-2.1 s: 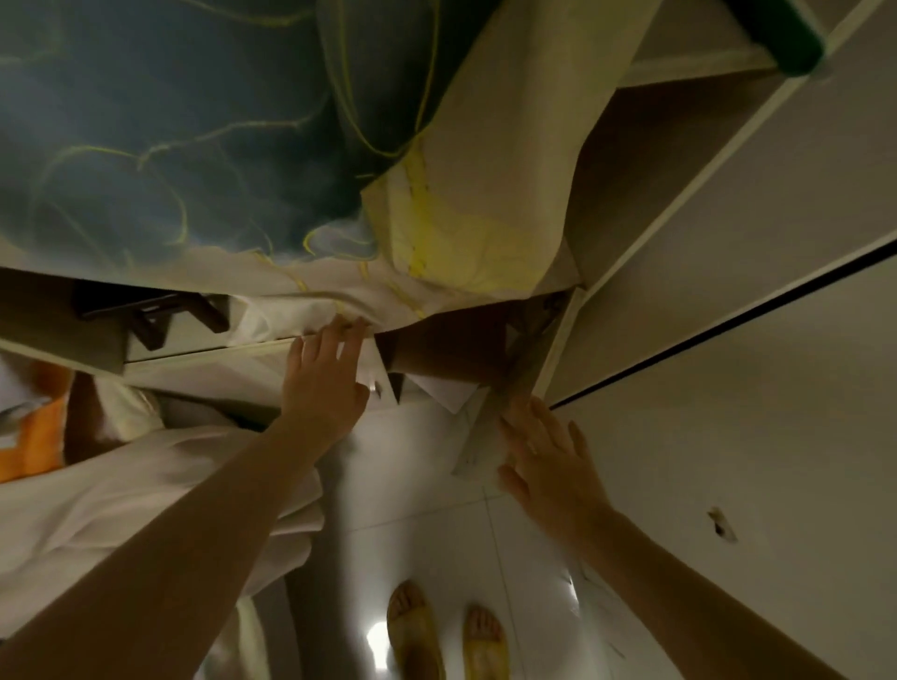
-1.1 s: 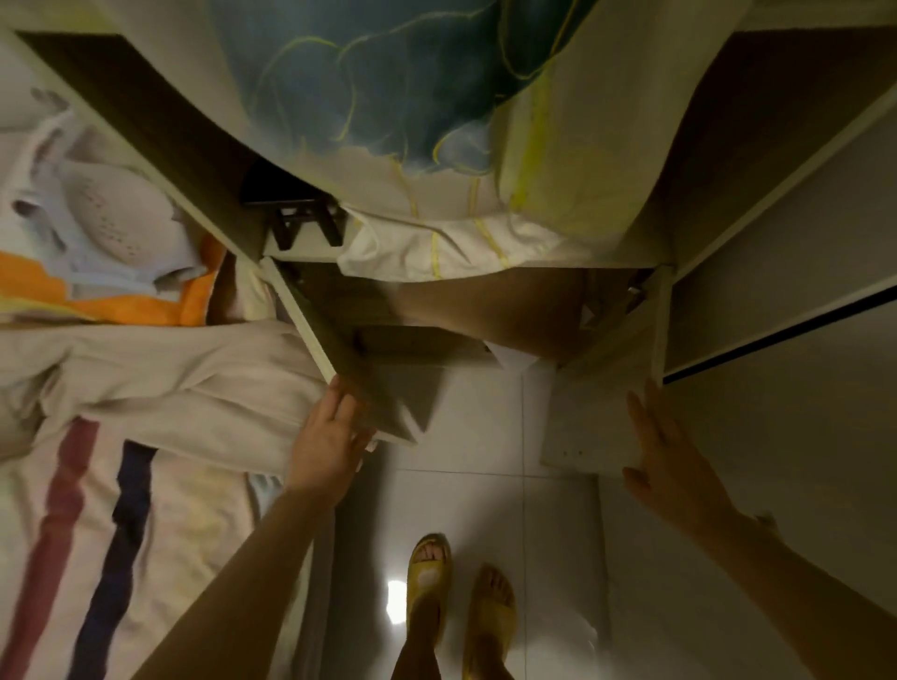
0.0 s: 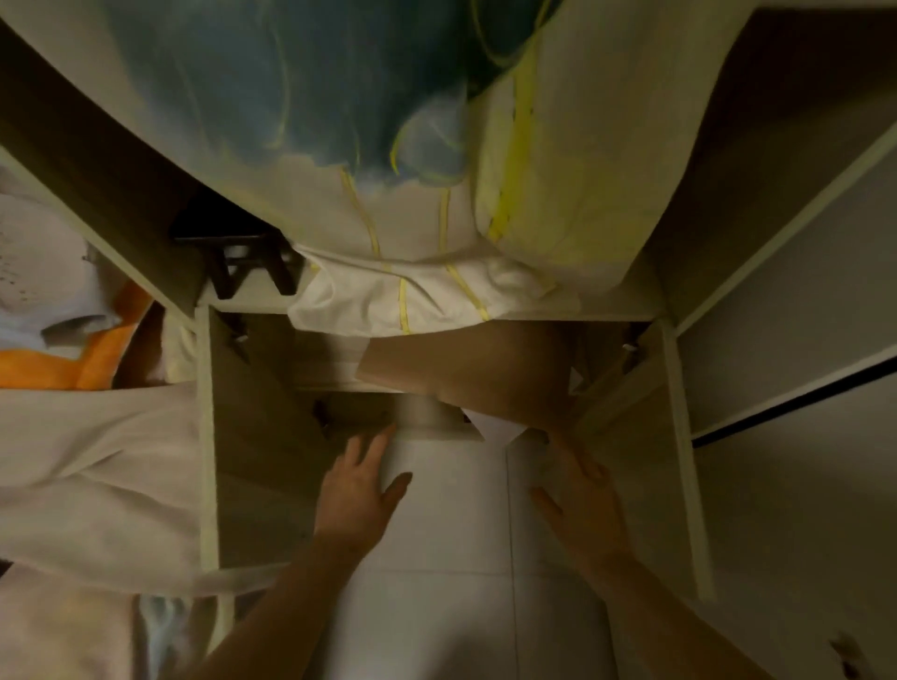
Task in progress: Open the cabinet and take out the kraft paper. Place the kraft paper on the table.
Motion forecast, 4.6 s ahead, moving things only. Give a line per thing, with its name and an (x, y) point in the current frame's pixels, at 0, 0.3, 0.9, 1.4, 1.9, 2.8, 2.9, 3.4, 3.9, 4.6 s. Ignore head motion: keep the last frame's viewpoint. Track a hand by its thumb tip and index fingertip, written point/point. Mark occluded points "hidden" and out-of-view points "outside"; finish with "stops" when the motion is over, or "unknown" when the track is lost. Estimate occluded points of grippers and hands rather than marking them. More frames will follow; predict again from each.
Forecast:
brown kraft paper sheet: (474, 367) (474, 367) (460, 411) (454, 457) (422, 486) hidden hidden hidden hidden hidden
left hand: (410, 471)/(393, 423) (424, 429)/(411, 388) (431, 389)/(408, 371) (445, 446)/(412, 412) (386, 491)/(367, 443) outside/(317, 590) outside/(223, 663) unknown
right hand: (528, 486)/(547, 428) (519, 426)/(535, 395) (513, 419)/(534, 381) (447, 483)/(474, 441) (492, 460)/(491, 425) outside/(583, 620) outside unknown

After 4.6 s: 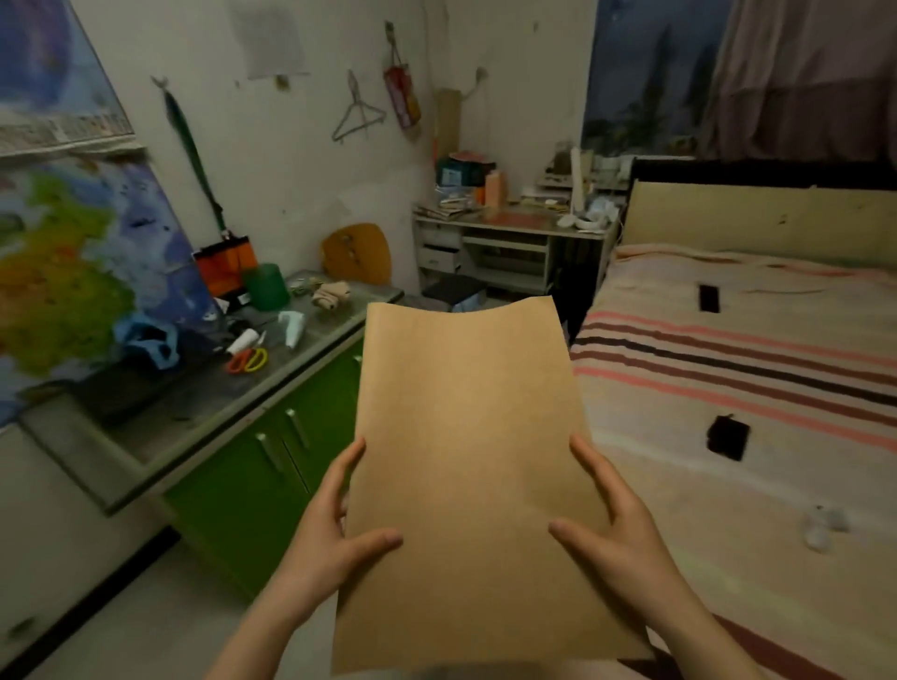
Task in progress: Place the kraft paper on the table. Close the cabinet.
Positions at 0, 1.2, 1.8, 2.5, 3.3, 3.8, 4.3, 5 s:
brown kraft paper sheet: (474, 477) (433, 224) (499, 193) (514, 182) (519, 200) stops
left hand: (407, 530)/(369, 434) (411, 237)/(409, 215) (482, 205)/(477, 189) (499, 193)/(495, 179) (506, 208)/(502, 203) (501, 218)/(498, 211) (506, 208)/(505, 206) (555, 196)/(567, 188)
right hand: (547, 518)/(570, 431) (457, 249)/(472, 225) (516, 210)/(526, 193) (526, 193)/(535, 184) (527, 211)/(536, 208) (524, 217)/(533, 212) (528, 215)/(537, 210) (563, 194)/(576, 189)

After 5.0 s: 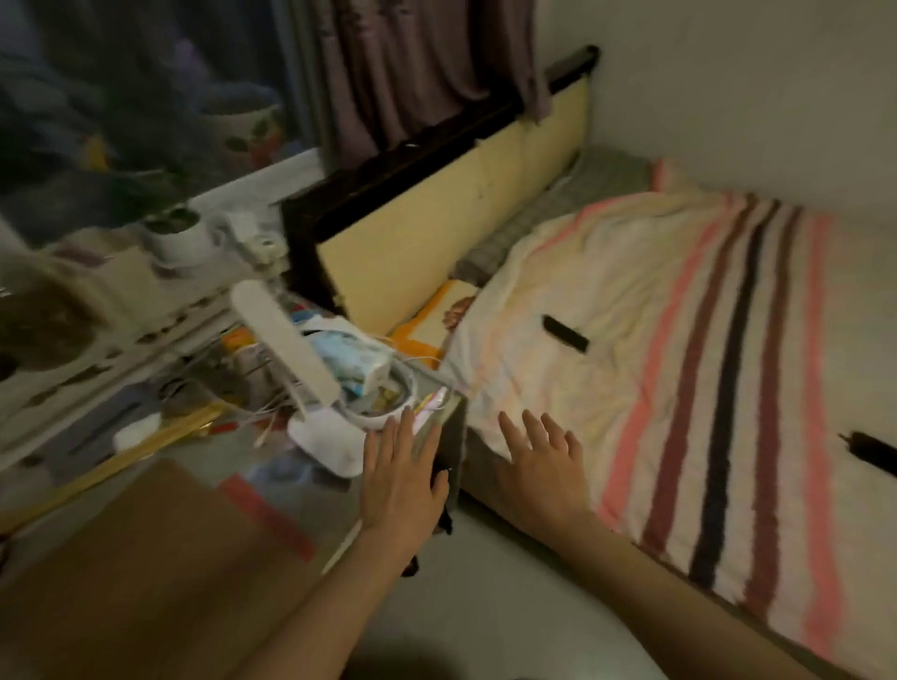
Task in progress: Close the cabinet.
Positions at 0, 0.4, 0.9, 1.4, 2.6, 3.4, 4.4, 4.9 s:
left hand: (448, 475)/(436, 419) (838, 525)/(839, 463) outside outside outside outside outside outside
right hand: (494, 454)/(505, 406) outside outside unknown

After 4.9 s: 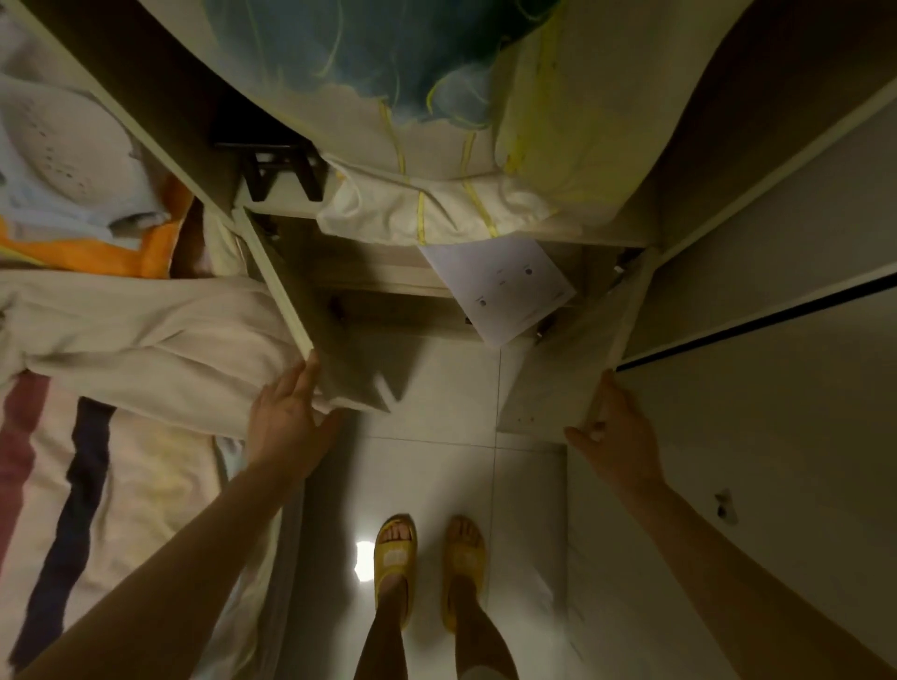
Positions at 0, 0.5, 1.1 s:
light wood cabinet door: (311, 320) (335, 295) (340, 274)
light wood cabinet door: (582, 358) (559, 330) (557, 300)
left hand: (343, 407)/(314, 349) (398, 347)/(385, 284) (410, 295)/(419, 232)
right hand: (563, 430)/(605, 369) (484, 363)/(543, 319) (483, 294)/(512, 244)

